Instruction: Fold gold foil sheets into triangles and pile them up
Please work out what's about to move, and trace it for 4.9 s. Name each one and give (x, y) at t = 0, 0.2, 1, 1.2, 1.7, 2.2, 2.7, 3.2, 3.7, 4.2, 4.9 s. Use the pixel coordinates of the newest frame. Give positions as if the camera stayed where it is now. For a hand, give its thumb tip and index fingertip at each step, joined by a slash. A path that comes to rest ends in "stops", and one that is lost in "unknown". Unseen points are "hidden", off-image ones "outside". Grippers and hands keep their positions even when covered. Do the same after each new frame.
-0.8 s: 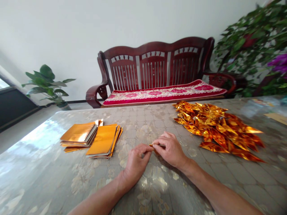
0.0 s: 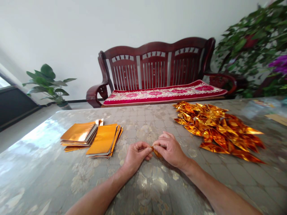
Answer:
folded gold foil piece: (155, 151) (155, 151) (153, 150) (152, 146) (152, 139) (150, 139) (152, 142) (152, 148) stops
left hand: (155, 147)/(150, 150) (155, 149)/(151, 150) (151, 148)/(150, 152) (152, 147)/(150, 152) (145, 139)/(145, 144) (145, 140)/(145, 144) (146, 143)/(143, 141) (146, 147)/(151, 147) (148, 150)/(152, 149) (146, 150)/(148, 151) (148, 151)/(152, 153)
right hand: (154, 146)/(154, 150) (154, 146)/(154, 150) (153, 146)/(152, 149) (154, 143)/(151, 143) (163, 131)/(157, 131) (159, 135)/(155, 132) (161, 140)/(157, 139) (159, 147)/(154, 145) (158, 148)/(153, 147) (159, 150)/(153, 149) (156, 151)/(151, 153)

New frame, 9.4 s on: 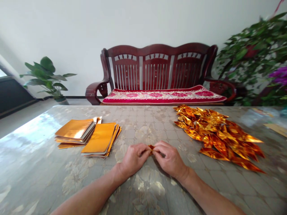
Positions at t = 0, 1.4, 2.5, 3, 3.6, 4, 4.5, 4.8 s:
left hand: (149, 150)/(150, 155) (147, 149)/(149, 151) (140, 145)/(148, 143) (146, 148)/(148, 145) (144, 148)/(146, 151) (144, 151)/(145, 155) (149, 154)/(148, 156) (147, 152)/(146, 156)
right hand: (155, 150)/(153, 155) (154, 151)/(149, 152) (159, 147)/(154, 146) (160, 147)/(155, 145) (159, 149)/(155, 150) (157, 152)/(156, 155) (155, 153)/(154, 155) (154, 153)/(156, 155)

